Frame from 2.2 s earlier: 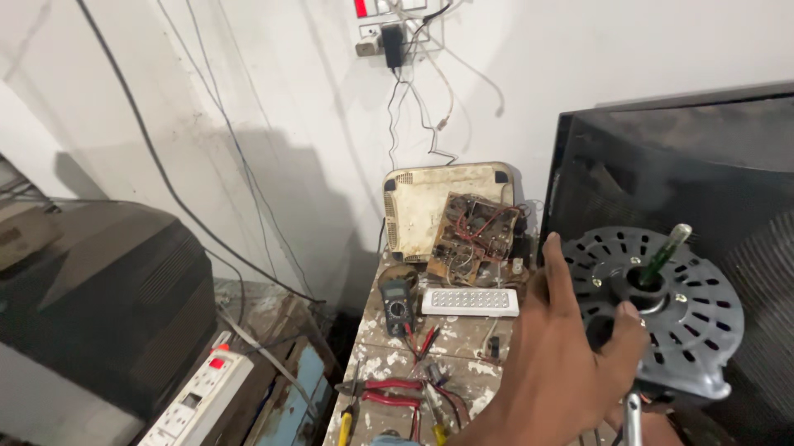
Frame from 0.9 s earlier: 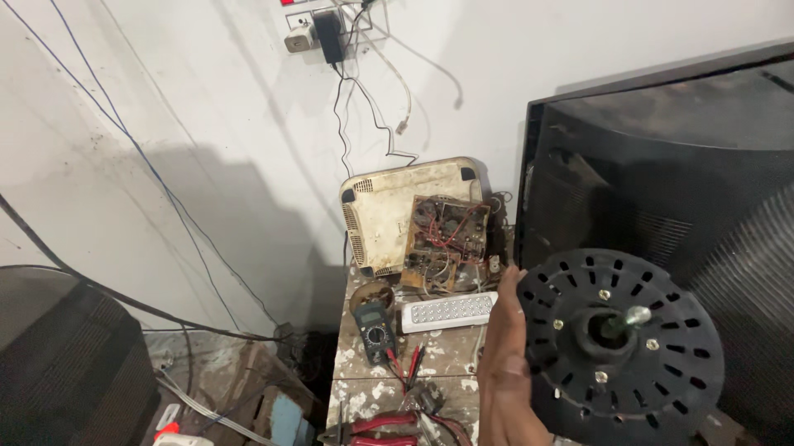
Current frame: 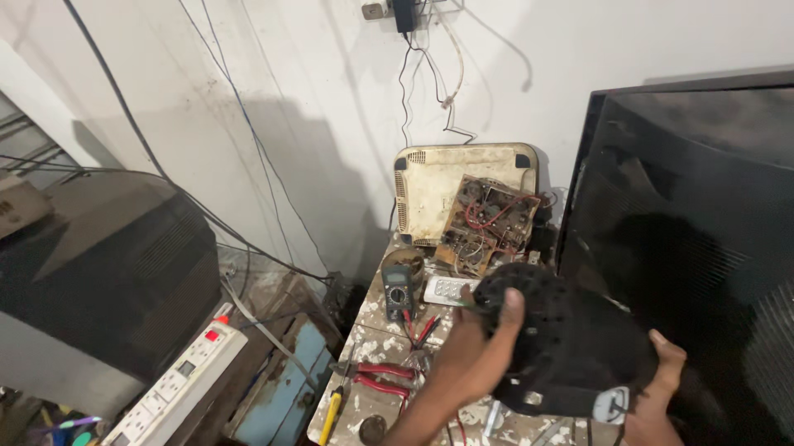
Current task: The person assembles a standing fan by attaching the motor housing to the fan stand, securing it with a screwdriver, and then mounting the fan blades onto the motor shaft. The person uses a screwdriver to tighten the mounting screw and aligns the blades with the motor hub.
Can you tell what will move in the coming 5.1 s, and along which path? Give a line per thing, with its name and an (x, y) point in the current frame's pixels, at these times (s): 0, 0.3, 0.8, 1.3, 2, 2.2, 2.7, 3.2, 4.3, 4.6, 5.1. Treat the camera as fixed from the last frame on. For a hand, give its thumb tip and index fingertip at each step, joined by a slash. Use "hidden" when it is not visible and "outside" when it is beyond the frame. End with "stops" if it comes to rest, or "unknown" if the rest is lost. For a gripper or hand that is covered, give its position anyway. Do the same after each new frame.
black fan motor with housing: (568, 347) (515, 261) (465, 221) (491, 305) (488, 350) (489, 349) (490, 378) (495, 412) outside outside outside
left hand: (519, 298)/(478, 291) (419, 210)/(428, 218) (339, 186)/(368, 130) (370, 257)/(391, 203) (402, 312)/(403, 280) (404, 310)/(417, 324) (389, 357)/(401, 343) (385, 384)/(392, 357) (367, 434)/(383, 389) outside/(378, 388) outside/(355, 386)
right hand: (658, 333)/(616, 330) (607, 242)/(585, 206) (543, 227)/(552, 188) (569, 325)/(581, 262) (541, 388)/(586, 318) (532, 391)/(585, 321) (548, 420)/(579, 348) outside/(580, 389) outside/(510, 422) outside outside/(543, 411)

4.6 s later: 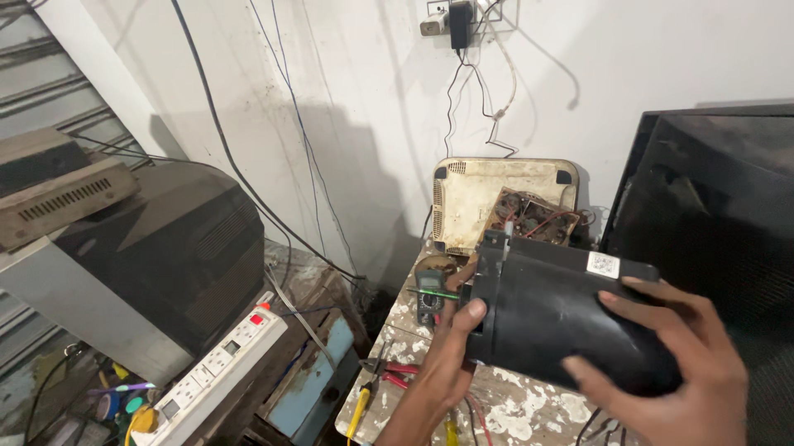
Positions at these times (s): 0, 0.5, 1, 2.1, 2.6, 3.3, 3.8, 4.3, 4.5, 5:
black fan motor with housing: (571, 316) (580, 325) (589, 333) (594, 405) (567, 399) outside outside outside stops
left hand: (483, 299)/(476, 261) (484, 326)/(462, 246) (480, 327)/(480, 229) (523, 395)/(500, 294) (560, 372)/(531, 308) (578, 398)/(559, 386) (592, 407)/(570, 400) (603, 431)/(594, 443) (604, 442)/outside (592, 440)/(552, 411)
right hand: (580, 363)/(622, 300) (622, 323)/(635, 273) (618, 366)/(675, 283) (623, 419)/(653, 348) (612, 411)/(609, 368) (619, 422)/(589, 424) (586, 401)/(567, 398) (588, 421)/(577, 426) (593, 429)/(577, 423) (601, 434)/(593, 432)

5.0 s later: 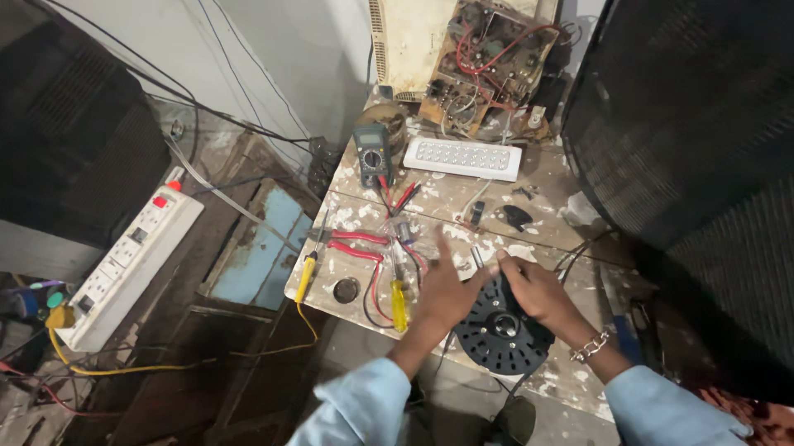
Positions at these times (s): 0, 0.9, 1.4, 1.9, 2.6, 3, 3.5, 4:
black fan motor with housing: (505, 325) (430, 209) (438, 239) (437, 225) (436, 245) (440, 253) (469, 252) (485, 237)
left hand: (492, 270)/(454, 241) (410, 160)/(410, 178) (404, 191)/(422, 218) (399, 178)/(408, 209) (397, 203)/(405, 225) (436, 195)/(437, 222) (470, 200)/(454, 227) (481, 181)/(461, 207)
right hand: (504, 263)/(501, 261) (438, 155)/(446, 175) (432, 175)/(450, 201) (433, 169)/(447, 180) (437, 185)/(437, 210) (448, 234)/(456, 207) (481, 243)/(486, 204) (491, 234)/(489, 189)

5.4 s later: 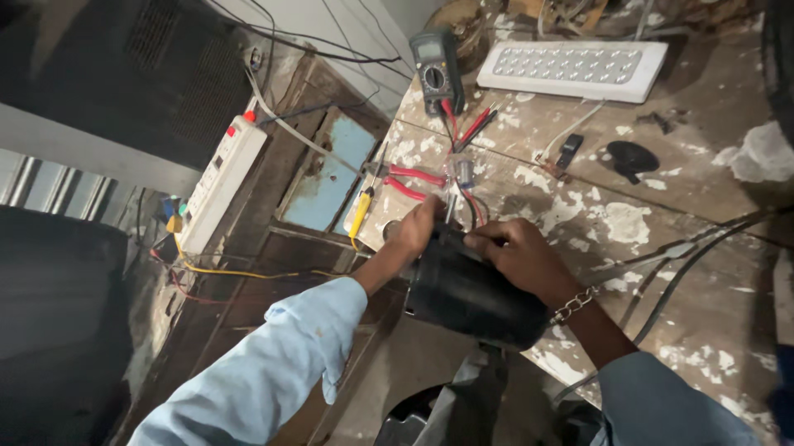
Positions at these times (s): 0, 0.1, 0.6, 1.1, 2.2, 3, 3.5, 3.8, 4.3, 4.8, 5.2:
black fan motor with housing: (475, 290) (480, 299) (479, 346) (488, 384) (468, 424) (455, 435) (391, 379) (351, 356) (355, 333) (347, 331) (362, 338)
left hand: (431, 203)/(440, 209) (438, 213)/(447, 223) (467, 271)/(464, 261) (497, 314)/(497, 306) (469, 370)/(474, 360) (460, 337)/(453, 341) (357, 359)/(376, 317) (343, 328)/(358, 307) (312, 325)/(343, 285) (348, 372)/(367, 280) (349, 376)/(384, 289)
right hand: (470, 243)/(471, 242) (476, 257)/(477, 255) (477, 312)/(478, 311) (508, 357)/(504, 356) (498, 408)/(500, 374) (438, 416)/(461, 379) (389, 332)/(417, 321) (341, 310)/(362, 305) (400, 298)/(414, 300) (427, 299)/(458, 298) (379, 323)/(403, 300)

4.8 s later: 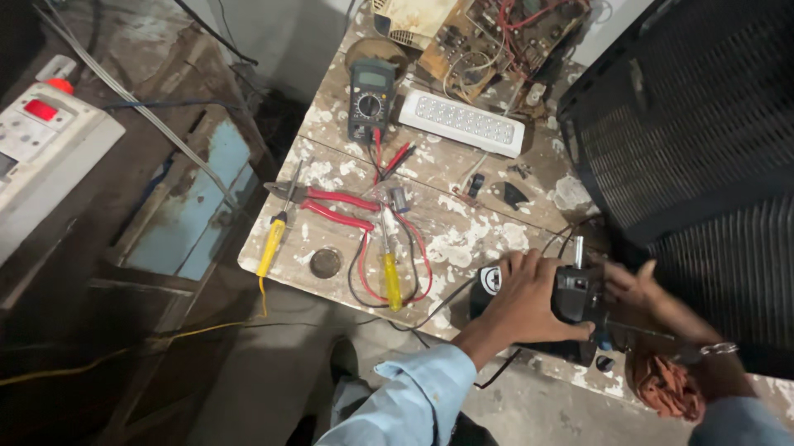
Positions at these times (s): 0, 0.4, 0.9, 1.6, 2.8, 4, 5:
black fan motor with housing: (542, 310) (540, 315) (528, 314) (499, 303) (492, 278) (511, 286) (538, 316)
left hand: (590, 333)/(560, 260) (596, 335)/(560, 266) (567, 319)/(539, 263) (518, 308)/(499, 261) (508, 276)/(488, 210) (499, 254)/(489, 242) (527, 257)/(503, 264)
right hand: (639, 257)/(596, 264) (595, 287)/(579, 271) (572, 275)/(562, 265) (529, 260)/(531, 253) (510, 239)/(519, 235) (557, 247)/(548, 249) (561, 293)/(552, 275)

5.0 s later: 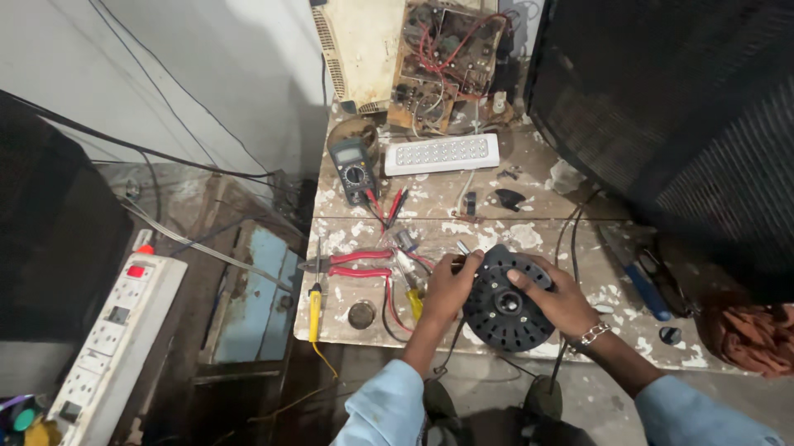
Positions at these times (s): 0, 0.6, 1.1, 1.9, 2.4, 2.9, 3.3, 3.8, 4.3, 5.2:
black fan motor with housing: (509, 301) (530, 298) (554, 283) (526, 245) (515, 271) (510, 269) (515, 263) (513, 258) (522, 269) (519, 267)
left hand: (477, 254)/(471, 265) (507, 240)/(483, 260) (533, 234)/(518, 232) (488, 174)/(475, 188) (479, 213)/(473, 204) (474, 213)/(471, 205) (484, 205)/(482, 200) (490, 198)/(485, 194) (502, 201)/(492, 210) (480, 201)/(474, 210)
right hand: (514, 275)/(514, 261) (549, 281)/(552, 249) (551, 236)/(541, 237) (530, 203)/(518, 210) (523, 226)/(513, 230) (525, 232)/(518, 240) (531, 225)/(524, 235) (522, 224)/(523, 236) (526, 237)/(532, 248) (528, 246)/(517, 228)

